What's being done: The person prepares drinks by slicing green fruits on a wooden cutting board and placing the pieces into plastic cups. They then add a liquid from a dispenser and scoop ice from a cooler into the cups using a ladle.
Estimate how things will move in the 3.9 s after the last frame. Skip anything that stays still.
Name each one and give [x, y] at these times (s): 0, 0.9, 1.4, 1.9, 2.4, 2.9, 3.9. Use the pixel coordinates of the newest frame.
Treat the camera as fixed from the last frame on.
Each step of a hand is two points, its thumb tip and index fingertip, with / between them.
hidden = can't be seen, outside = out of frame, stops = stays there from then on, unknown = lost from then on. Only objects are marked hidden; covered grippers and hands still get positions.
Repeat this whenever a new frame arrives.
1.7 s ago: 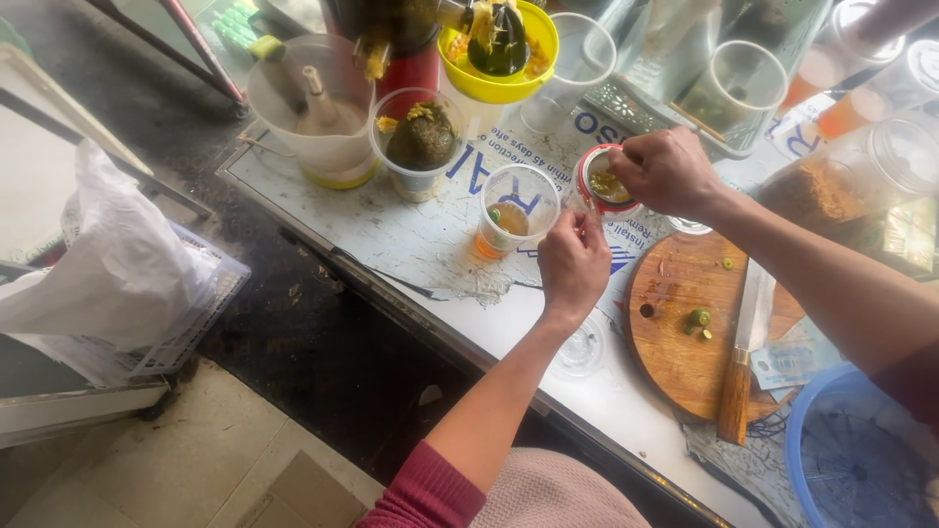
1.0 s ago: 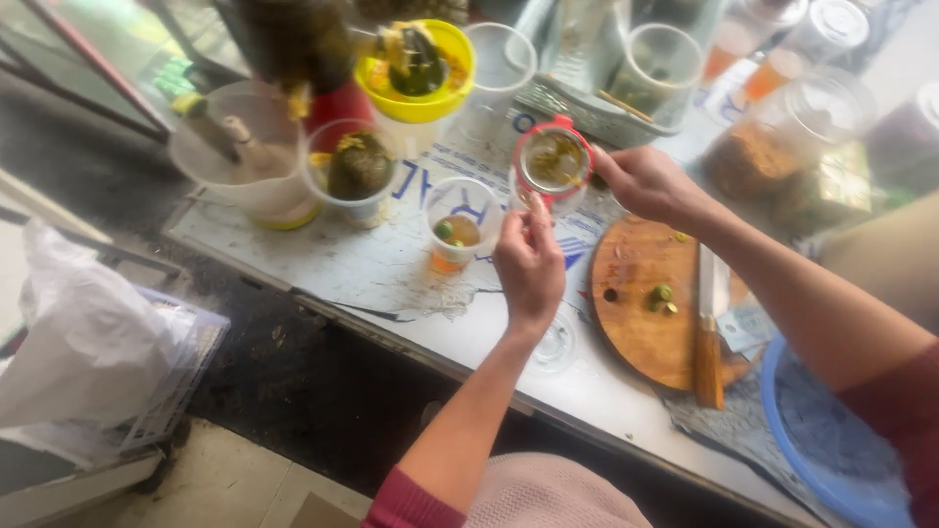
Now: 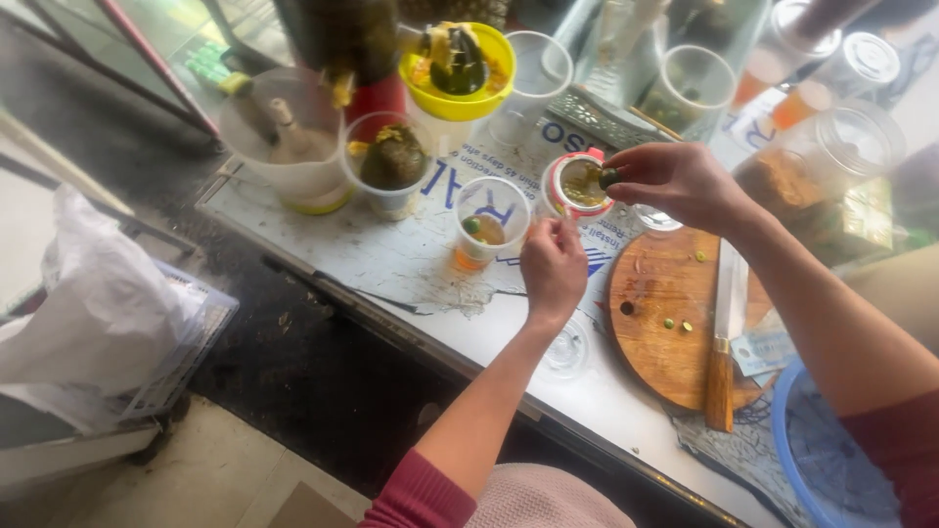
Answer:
small green citrus fruit: [609, 177] [579, 173] hidden hidden hidden hidden hidden
left hand: [566, 216]/[576, 232] [567, 215]/[572, 229] [564, 215]/[574, 232] [563, 215]/[575, 233] [570, 218]/[589, 238] [582, 222]/[594, 235] [615, 220]/[617, 235]
right hand: [612, 194]/[608, 164] [585, 185]/[589, 171] [576, 173]/[609, 187] [593, 163]/[615, 190] [641, 149]/[625, 188] [629, 202]/[628, 215] [656, 185]/[626, 182]

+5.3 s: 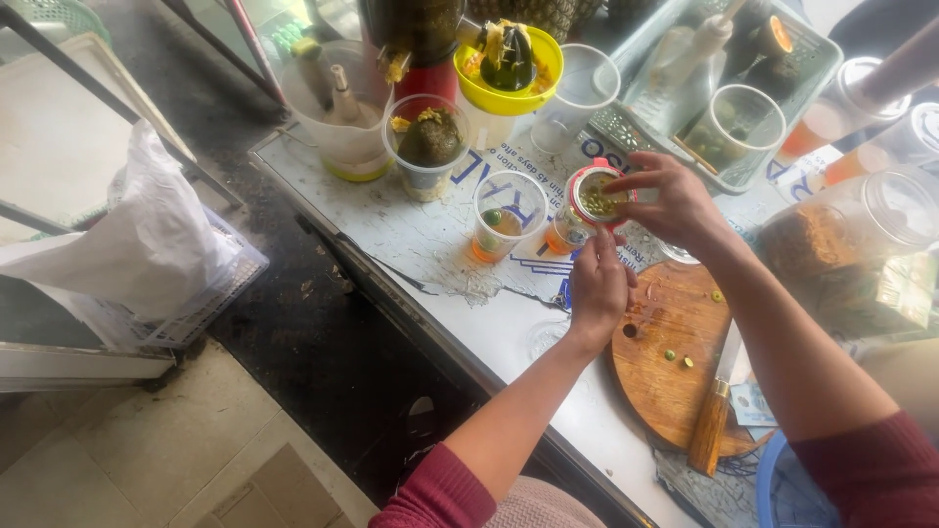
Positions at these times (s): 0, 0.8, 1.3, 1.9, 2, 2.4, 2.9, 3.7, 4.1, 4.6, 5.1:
red mesh strainer: [600, 195] [602, 204] [607, 188] [418, 150] [417, 150] [419, 128] [391, 143] [437, 187] stops
clear plastic pulp cup: [425, 142] [425, 142] [428, 145] [434, 170] [432, 173] [430, 177] [403, 170] [255, 216] [213, 227] [148, 163] [98, 140]
white plastic bag: [135, 238] [135, 238] [135, 238] [135, 238] [135, 238] [135, 238] [135, 238] [135, 238] [135, 238] [123, 211] [85, 195]
left hand: [598, 226]/[625, 244] [492, 255]/[495, 257] [457, 194]/[395, 167] [441, 199]/[392, 138] [437, 203]/[390, 139] [424, 212]/[391, 141] [399, 208]/[372, 136] [269, 260]/[222, 186] [181, 257]/[125, 186] [85, 242]/[96, 228] [16, 183]/[22, 189]
right hand: [622, 198]/[614, 179] [641, 239]/[620, 244] [640, 225]/[618, 228] [424, 191]/[423, 174] [420, 197]/[417, 177] [407, 184]/[411, 166] [395, 193]/[397, 174] [433, 226]/[446, 221] [257, 222]/[234, 237] [127, 135]/[117, 149] [105, 106]/[105, 112]

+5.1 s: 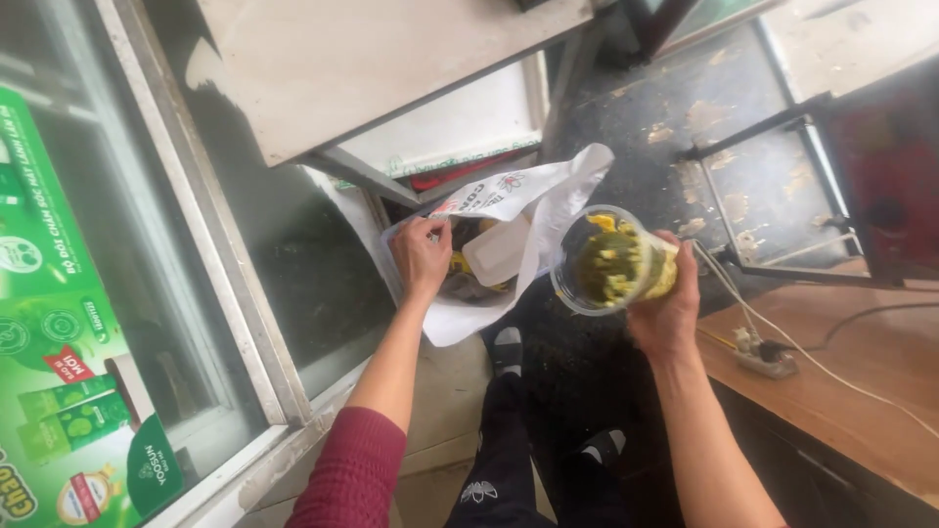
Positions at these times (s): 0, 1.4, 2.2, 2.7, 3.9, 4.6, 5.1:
clear plastic pulp cup: [616, 263] outside outside outside outside hidden hidden
white plastic bag: [496, 242] outside outside outside hidden hidden hidden
left hand: [447, 226]/[449, 234] outside outside outside outside unknown
right hand: [682, 247]/[653, 233] outside outside outside outside outside outside

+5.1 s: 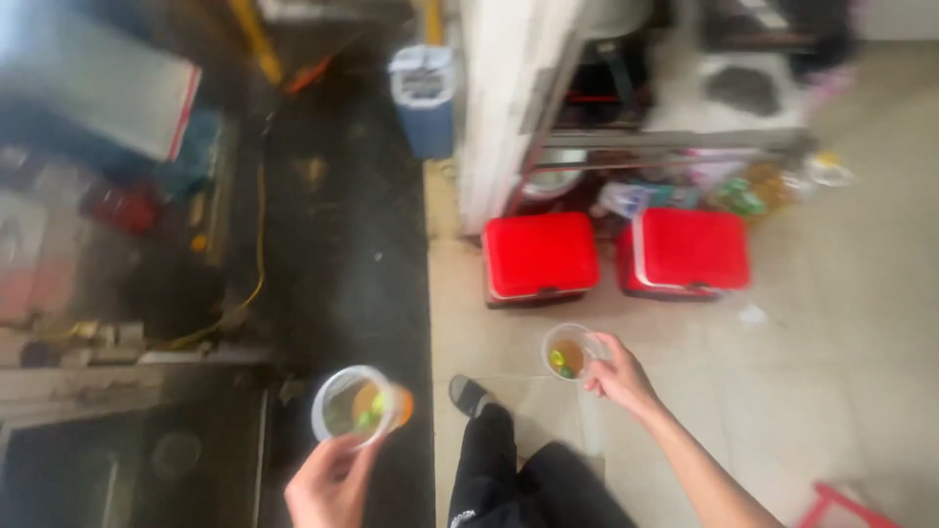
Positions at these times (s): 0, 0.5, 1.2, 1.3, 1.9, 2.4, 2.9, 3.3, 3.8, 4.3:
clear cup of orange drink: [361, 406] [415, 313] [447, 296] [453, 293] [466, 291] [454, 306] [456, 303] [456, 304] [454, 305] [450, 311]
clear cup of orange drink: [569, 353] [446, 310] [442, 303] stops
red cooler lid: [540, 254] [540, 254] [540, 254] [542, 254] [549, 206] stops
clear plastic bag: hidden hidden hidden hidden [535, 268] [537, 285] [546, 275] [555, 285] [539, 273] [545, 277]
left hand: [381, 441]/[371, 445] [434, 327]/[425, 329] [462, 303]/[453, 308] [464, 299]/[456, 304] [475, 298]/[467, 303] [464, 311]/[455, 318] [465, 306]/[458, 313] [464, 307]/[456, 314] [462, 307]/[455, 315] [456, 310]/[448, 319]
right hand: [595, 365]/[587, 339] [458, 312]/[453, 297] [548, 292]/[542, 296] [551, 287]/[548, 288] [553, 305]/[544, 293] [527, 280]/[521, 260] [549, 257]/[549, 259] [533, 264]/[536, 256] [546, 267]/[549, 265] [548, 278]/[546, 258]

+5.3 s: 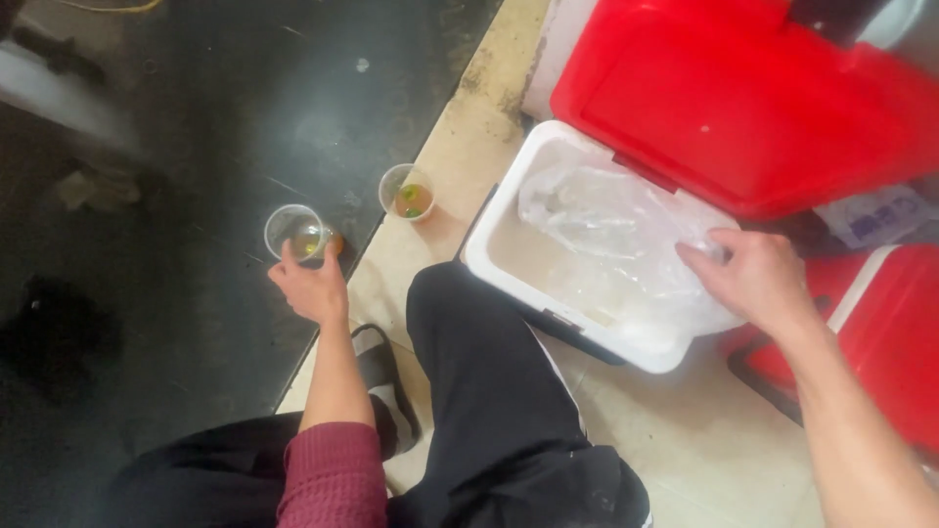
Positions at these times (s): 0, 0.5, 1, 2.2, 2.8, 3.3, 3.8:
clear plastic bag: [624, 242] [856, 314] hidden outside stops
chunk of ice: hidden [595, 281] [595, 281] [592, 228] [581, 230] [572, 230] [564, 234]
perforated metal ladle: [524, 204] [524, 204] [524, 204] hidden [611, 230] [653, 181] [707, 153]
left hand: [326, 247]/[290, 248] [360, 235]/[321, 231] [594, 283]/[558, 254] [563, 192]/[583, 200] [526, 182]/[580, 177] [529, 180]/[573, 178] [554, 193]/[566, 201]
right hand: [695, 249]/[705, 256] outside unknown

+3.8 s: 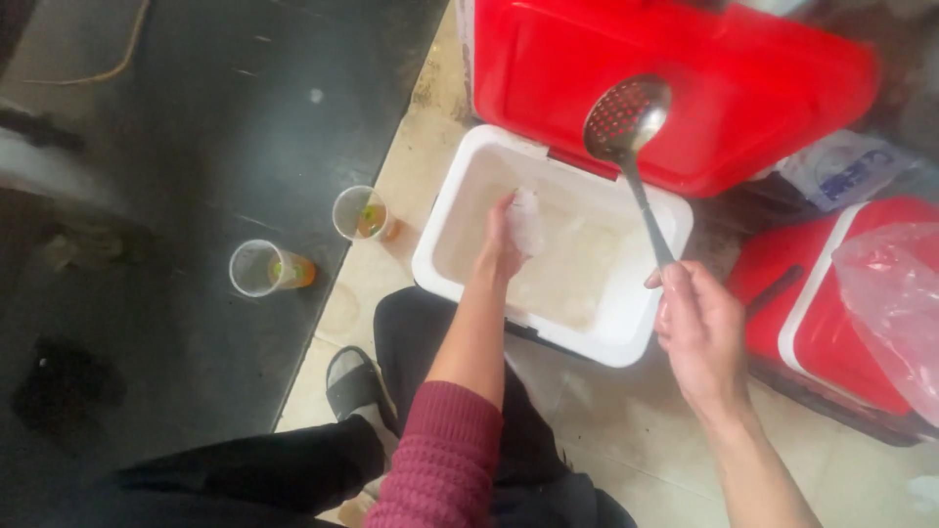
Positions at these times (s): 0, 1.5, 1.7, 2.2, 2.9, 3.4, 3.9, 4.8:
clear cup of orange drink: [268, 268] [268, 268] [268, 268] [268, 268] [270, 259] [283, 237] [492, 196] [377, 225]
perforated metal ladle: [627, 122] [580, 144] [566, 159] [593, 231] [483, 248] [513, 245] [537, 154] [476, 250]
left hand: [511, 183]/[528, 188] [504, 166]/[556, 189] [512, 183]/[544, 182] [502, 207]/[486, 220] [274, 278]/[255, 281] [270, 266]/[244, 236] [470, 211]/[466, 158] [358, 252]/[343, 197]
right hand: [670, 266]/[645, 280] [647, 287]/[624, 301] [646, 300]/[628, 304] [650, 274]/[657, 277] [532, 270]/[530, 271] [602, 270]/[590, 266] [696, 242]/[681, 204] [525, 270]/[524, 271]

